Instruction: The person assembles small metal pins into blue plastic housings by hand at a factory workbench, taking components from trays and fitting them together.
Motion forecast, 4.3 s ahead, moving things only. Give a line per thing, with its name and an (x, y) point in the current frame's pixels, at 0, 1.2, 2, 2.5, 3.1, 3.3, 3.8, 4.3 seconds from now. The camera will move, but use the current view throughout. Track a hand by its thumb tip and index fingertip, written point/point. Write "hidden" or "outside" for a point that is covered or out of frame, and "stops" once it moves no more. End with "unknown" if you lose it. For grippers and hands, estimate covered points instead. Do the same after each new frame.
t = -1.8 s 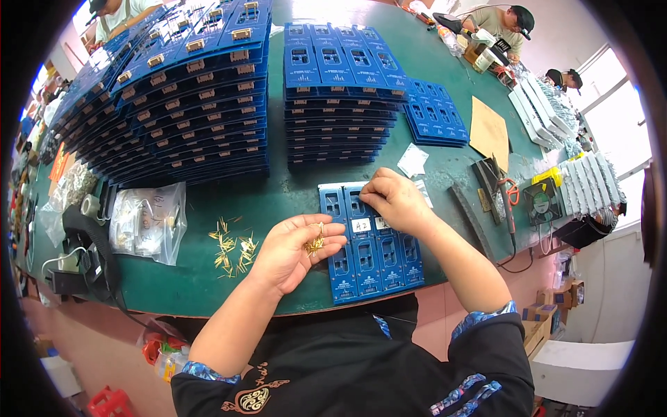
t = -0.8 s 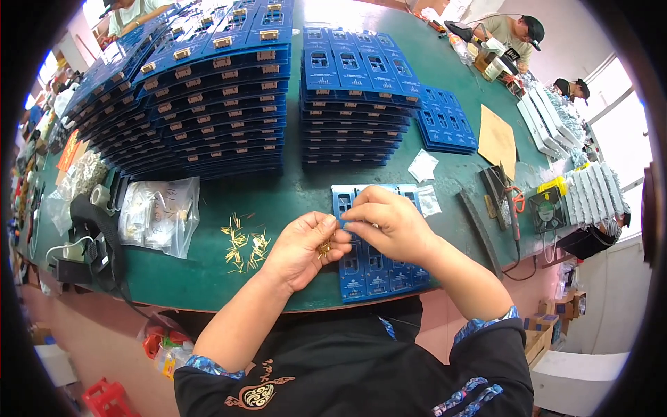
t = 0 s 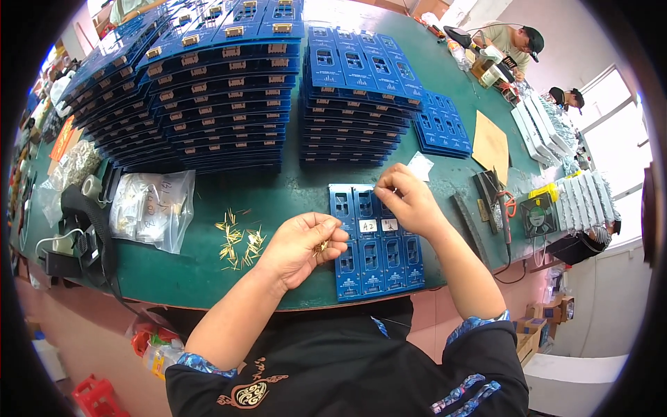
right hand: (378, 195)/(379, 195) (375, 211)/(371, 205) (346, 227)/(341, 220) (351, 220)/(354, 216) (369, 200)/(371, 199) (366, 203)/(369, 201) (372, 212)/(368, 204) (351, 229)/(349, 222)

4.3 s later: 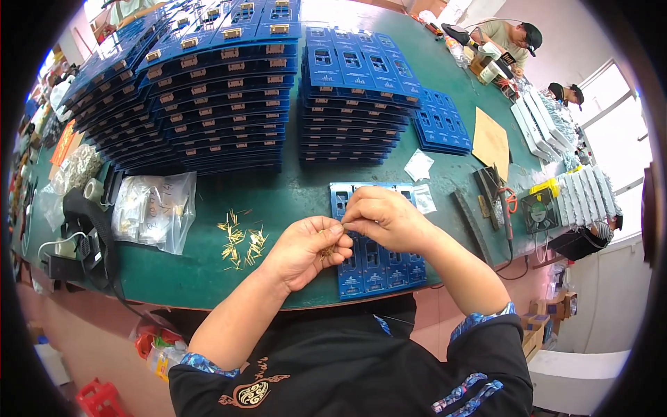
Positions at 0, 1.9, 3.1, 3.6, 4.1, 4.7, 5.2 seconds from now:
right hand: (351, 227)/(349, 221) (376, 208)/(374, 202) (376, 201)/(377, 199) (370, 206)/(373, 203) (372, 210)/(370, 205) (349, 231)/(340, 215) (387, 208)/(381, 203)

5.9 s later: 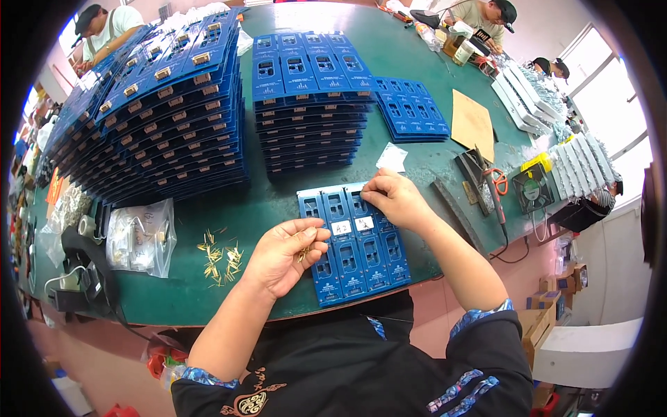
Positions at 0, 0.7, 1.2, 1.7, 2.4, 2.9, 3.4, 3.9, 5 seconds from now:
left hand: (312, 227)/(319, 225) (313, 231)/(321, 225) (312, 230)/(320, 229) (314, 230)/(322, 225) (305, 221)/(310, 229) (304, 221)/(312, 230) (305, 221)/(311, 231) (305, 220)/(313, 233) (295, 228)/(305, 227)
right hand: (367, 196)/(369, 194) (367, 200)/(368, 199) (373, 206)/(369, 199) (372, 207)/(370, 200) (374, 208)/(370, 200) (375, 208)/(370, 200) (371, 199)/(372, 196) (328, 235)/(325, 228) (370, 201)/(373, 200)

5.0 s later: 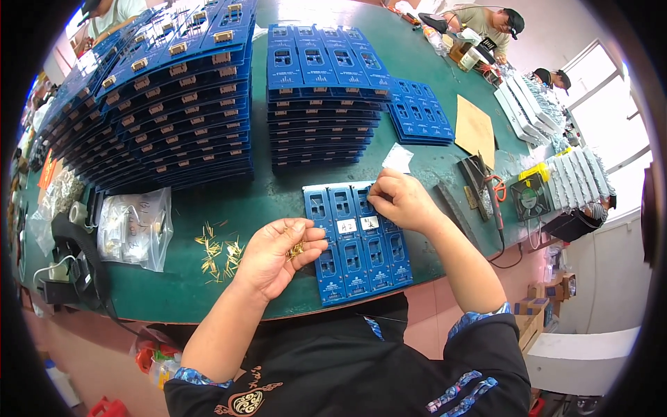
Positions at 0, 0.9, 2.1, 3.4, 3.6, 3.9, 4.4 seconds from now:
left hand: (300, 224)/(310, 223) (295, 223)/(313, 220) (296, 217)/(314, 232) (307, 226)/(319, 240) stops
right hand: (375, 200)/(378, 199) (375, 210)/(372, 204) (314, 231)/(318, 226) (323, 227)/(325, 224) (324, 226)/(324, 224) (322, 230)/(323, 227) (329, 230)/(333, 226)

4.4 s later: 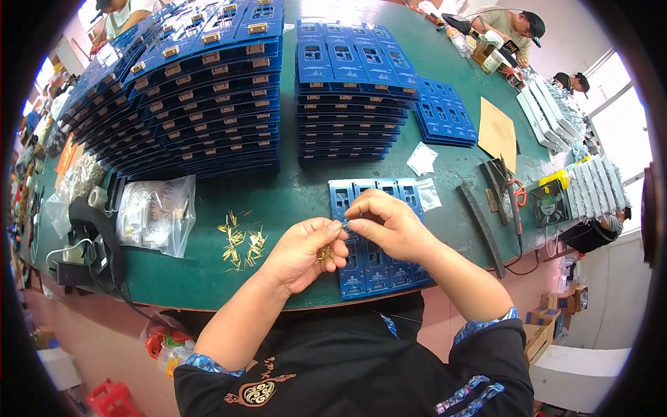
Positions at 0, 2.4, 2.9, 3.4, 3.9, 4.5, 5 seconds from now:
handful of small gold metal pins: (323, 254) (337, 257) (330, 247) (331, 253) stops
left hand: (335, 223)/(343, 235) (348, 225)/(355, 238) (333, 221)/(351, 228) (343, 226)/(352, 230) (346, 229)/(354, 231) stops
right hand: (353, 224)/(356, 221) (365, 232)/(365, 227) (399, 199)/(401, 198) (395, 205)/(397, 203) (403, 206)/(401, 201) (398, 198)/(401, 198) (399, 200)/(404, 199)

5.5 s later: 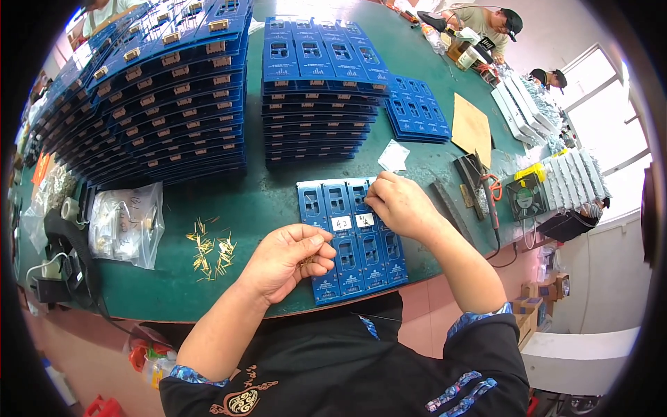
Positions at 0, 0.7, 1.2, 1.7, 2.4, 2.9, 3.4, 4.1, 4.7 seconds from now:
handful of small gold metal pins: (306, 262) (307, 261) (306, 259) (305, 248) (301, 249) (301, 254) (302, 250) (302, 255) (305, 257)
left hand: (318, 236)/(328, 238) (319, 237)/(330, 237) (317, 234)/(329, 240) (306, 217)/(319, 222) (306, 223)/(315, 220) (307, 220)/(316, 230) (308, 223)/(318, 225) (310, 226)/(318, 227) (312, 225)/(319, 231)
right hand: (371, 200)/(376, 198) (373, 213)/(370, 206) (371, 214)/(367, 206) (327, 237)/(330, 225) (370, 195)/(372, 193) (366, 202)/(368, 202) (364, 203)/(366, 203) (369, 207)/(368, 203) (340, 233)/(336, 214)

